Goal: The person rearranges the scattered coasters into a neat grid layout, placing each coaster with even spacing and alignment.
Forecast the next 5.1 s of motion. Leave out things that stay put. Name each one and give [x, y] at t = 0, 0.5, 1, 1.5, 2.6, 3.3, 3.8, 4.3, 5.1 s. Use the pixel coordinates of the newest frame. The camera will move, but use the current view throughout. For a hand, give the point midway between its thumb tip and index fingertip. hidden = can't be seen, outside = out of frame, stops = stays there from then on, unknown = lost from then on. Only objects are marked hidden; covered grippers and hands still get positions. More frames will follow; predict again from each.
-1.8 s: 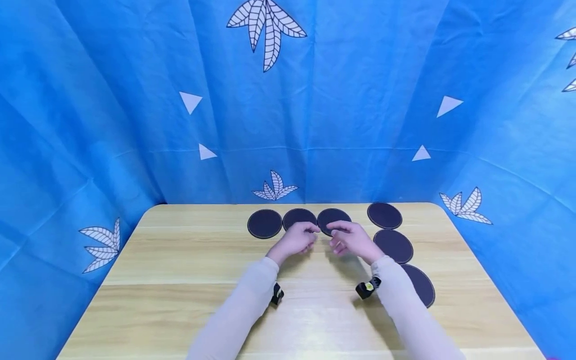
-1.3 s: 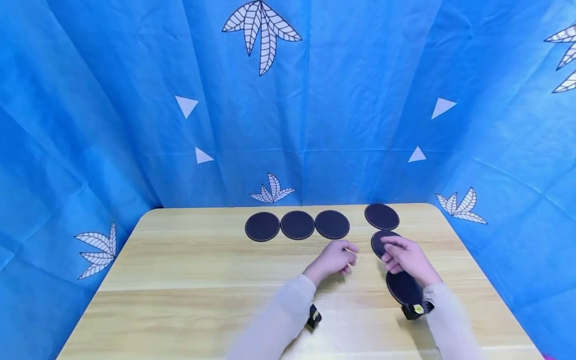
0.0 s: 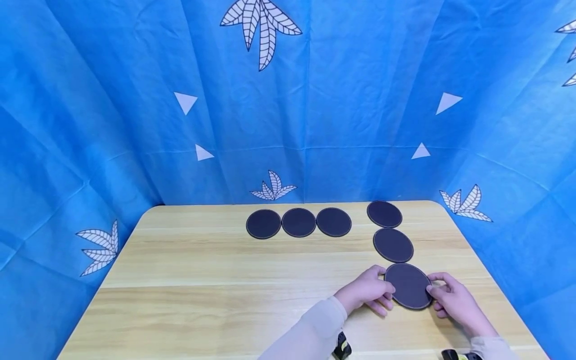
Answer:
round black coaster: [409, 286] [409, 284] [401, 277] [387, 270] [350, 260] [342, 255] stops
left hand: [390, 283] [388, 278] [380, 272] [368, 264] [332, 254] [326, 249] [326, 248] [326, 248] [351, 247]
right hand: [425, 286] [421, 280] [416, 273] [401, 266] [361, 256] [353, 251] [353, 250] [353, 251] [385, 240]

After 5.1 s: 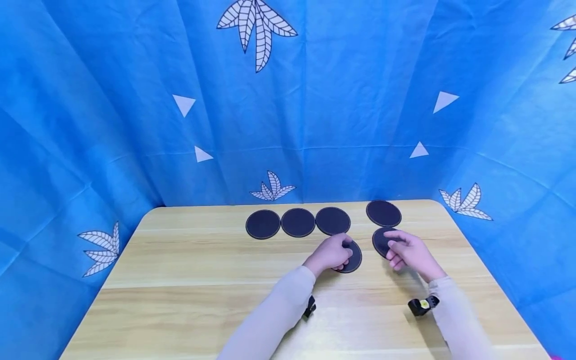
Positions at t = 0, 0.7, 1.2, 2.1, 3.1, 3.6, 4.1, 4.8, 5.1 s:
round black coaster: [392, 244] [392, 244] [393, 244] [400, 238] [400, 234] [390, 230] [379, 230] [365, 228] [359, 228]
left hand: [350, 246] [375, 253] [383, 252] [386, 239] [383, 228] [373, 225] [362, 224] [348, 223] [342, 223]
right hand: [384, 240] [406, 238] [403, 243] [414, 237] [414, 233] [404, 228] [393, 226] [378, 224] [371, 224]

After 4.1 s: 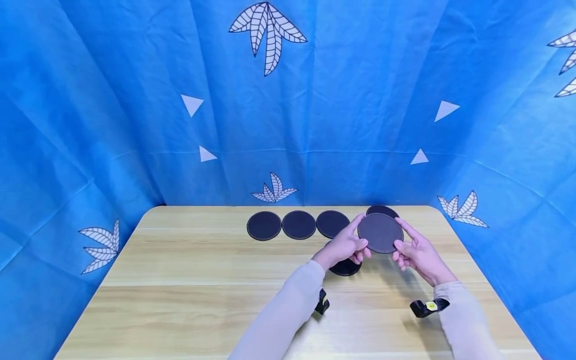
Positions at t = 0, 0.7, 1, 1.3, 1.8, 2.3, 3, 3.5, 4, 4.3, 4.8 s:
round black coaster: [380, 233] [367, 231] [361, 231] [354, 231] [338, 233] [318, 238] [301, 255] stops
left hand: [363, 227] [350, 225] [343, 225] [337, 226] [321, 228] [301, 234] [286, 252] stops
right hand: [394, 230] [379, 227] [372, 227] [365, 228] [349, 230] [328, 235] [309, 251] stops

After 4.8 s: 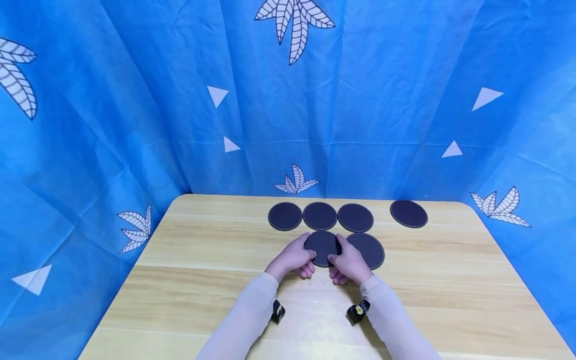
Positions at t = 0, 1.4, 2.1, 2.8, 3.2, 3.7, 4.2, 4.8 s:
left hand: [309, 243] [355, 227] [387, 215] [397, 219] [398, 217] [396, 213] [396, 204] [394, 201]
right hand: [329, 245] [369, 229] [406, 209] [423, 210] [420, 212] [426, 212] [424, 209] [424, 205]

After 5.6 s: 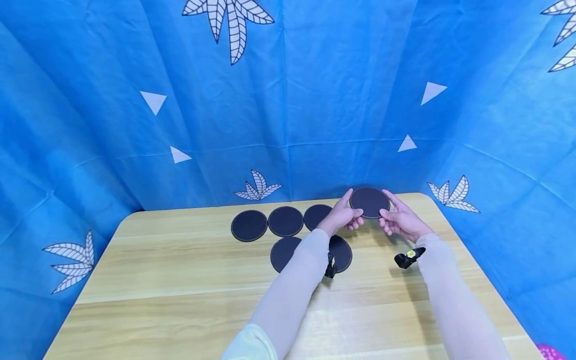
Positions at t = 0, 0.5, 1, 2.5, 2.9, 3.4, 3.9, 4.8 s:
round black coaster: [369, 203] [364, 202] [361, 201] [344, 200] [337, 200] [331, 202] [323, 201] [313, 206]
left hand: [354, 199] [349, 199] [345, 197] [328, 197] [322, 197] [315, 199] [309, 199] [297, 203]
right hand: [380, 200] [374, 200] [371, 199] [355, 197] [348, 197] [341, 198] [334, 198] [323, 202]

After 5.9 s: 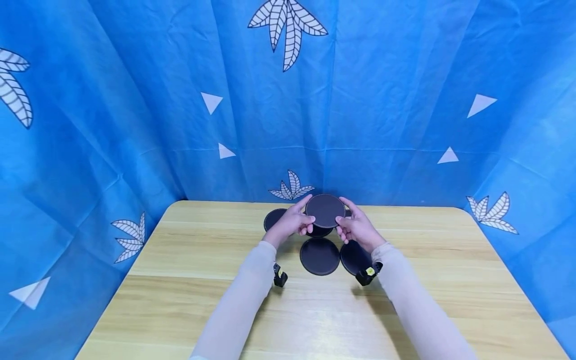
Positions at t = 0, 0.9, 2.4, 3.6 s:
round black coaster: [325, 211] [304, 219] [276, 251] [277, 255]
left hand: [310, 206] [290, 214] [263, 245] [263, 251]
right hand: [335, 207] [312, 218] [284, 251] [286, 252]

